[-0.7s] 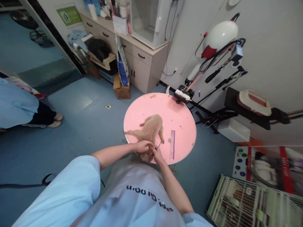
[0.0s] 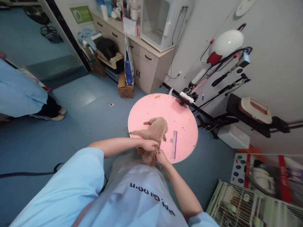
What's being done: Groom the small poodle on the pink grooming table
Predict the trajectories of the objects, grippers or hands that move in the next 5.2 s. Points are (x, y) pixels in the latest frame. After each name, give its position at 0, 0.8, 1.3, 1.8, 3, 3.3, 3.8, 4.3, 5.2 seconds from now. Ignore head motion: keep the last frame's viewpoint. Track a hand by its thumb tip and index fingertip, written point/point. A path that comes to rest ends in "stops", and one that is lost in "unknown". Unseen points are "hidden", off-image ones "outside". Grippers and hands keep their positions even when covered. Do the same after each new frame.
silver grooming scissors: (160, 148) (161, 149) (163, 151) (164, 149) (159, 137) (158, 135) (160, 138) (164, 140) (164, 148)

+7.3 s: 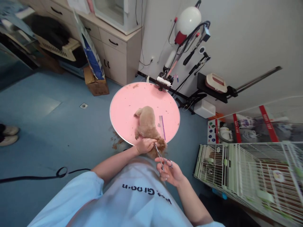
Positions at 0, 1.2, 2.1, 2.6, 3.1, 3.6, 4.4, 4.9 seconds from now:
silver grooming scissors: (160, 159) (164, 156) (164, 158) (163, 159) (165, 153) (167, 155) (164, 154) (165, 152)
right hand: (167, 161)/(158, 161) (168, 164)/(162, 157) (168, 165)/(160, 159) (165, 165)/(159, 160) (175, 159)/(164, 156) (174, 160)/(164, 155) (170, 161)/(161, 155) (172, 159)/(162, 153)

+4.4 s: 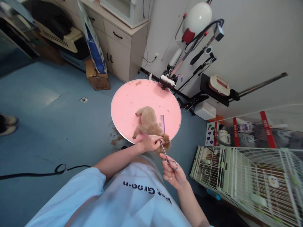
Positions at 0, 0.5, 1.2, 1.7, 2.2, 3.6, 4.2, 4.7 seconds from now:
silver grooming scissors: (166, 156) (166, 154) (169, 153) (167, 158) (168, 157) (172, 152) (166, 147) (169, 142)
left hand: (159, 141)/(163, 139) (158, 140)/(162, 139) (159, 140)/(162, 138) (160, 140)/(163, 138) (160, 140)/(164, 139) (162, 138)/(165, 139) (161, 134)/(163, 139) (163, 139)/(165, 138)
right hand: (171, 163)/(163, 156) (174, 161)/(163, 154) (176, 162)/(165, 155) (169, 166)/(162, 159) (170, 165)/(164, 158) (179, 161)/(168, 154) (174, 153)/(162, 151) (165, 143)/(165, 142)

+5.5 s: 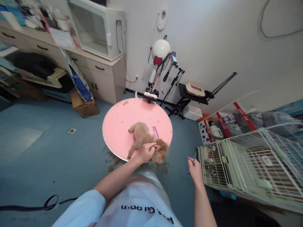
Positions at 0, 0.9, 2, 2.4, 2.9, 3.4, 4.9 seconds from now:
small apricot poodle: (144, 138) (145, 137) (145, 137) (146, 136) (150, 138) (153, 135) (143, 138)
silver grooming scissors: (194, 160) (166, 159) (167, 154) (175, 151) (168, 143) (168, 148) (149, 146)
left hand: (153, 147)/(157, 145) (155, 146)/(158, 142) (156, 145)/(159, 141) (154, 144)/(157, 140) (148, 141)/(151, 137) (159, 143)/(161, 142) (138, 145)/(139, 142)
right hand: (187, 159)/(185, 160) (171, 163)/(165, 162) (173, 159)/(167, 156) (173, 155)/(172, 155) (162, 144)/(161, 145) (164, 146)/(167, 150) (145, 145)/(142, 147)

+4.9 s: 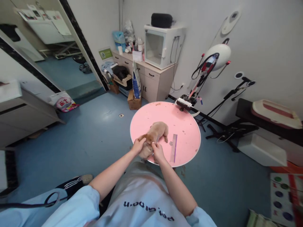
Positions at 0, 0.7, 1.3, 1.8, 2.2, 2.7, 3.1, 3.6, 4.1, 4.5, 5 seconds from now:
small apricot poodle: (153, 135) (156, 131) (156, 129) (156, 130) (155, 131) stops
silver grooming scissors: (156, 145) (158, 139) (156, 145) (155, 152) (158, 152) (160, 153) (158, 155) stops
left hand: (146, 139)/(149, 137) (152, 144)/(154, 137) (151, 142)/(151, 138) (151, 143)/(151, 139) (154, 146)/(155, 143) (157, 150)/(156, 146) stops
right hand: (152, 142)/(150, 143) (152, 139)/(150, 141) (151, 140)/(150, 143) (157, 155)/(152, 152) (161, 150)/(155, 151) (163, 153)/(157, 154) (159, 154)/(155, 153) (160, 155)/(154, 155) (158, 158)/(155, 156) (158, 155)/(154, 155) (156, 157)/(154, 156)

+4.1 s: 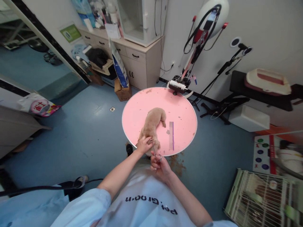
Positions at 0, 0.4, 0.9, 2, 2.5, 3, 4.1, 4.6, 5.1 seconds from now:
right hand: (156, 155)/(152, 152) (156, 151)/(152, 151) (154, 154)/(152, 152) (154, 152)/(151, 154) (153, 158)/(154, 155) (156, 162)/(154, 157) (153, 158)/(153, 156) (153, 161)/(152, 158) unknown

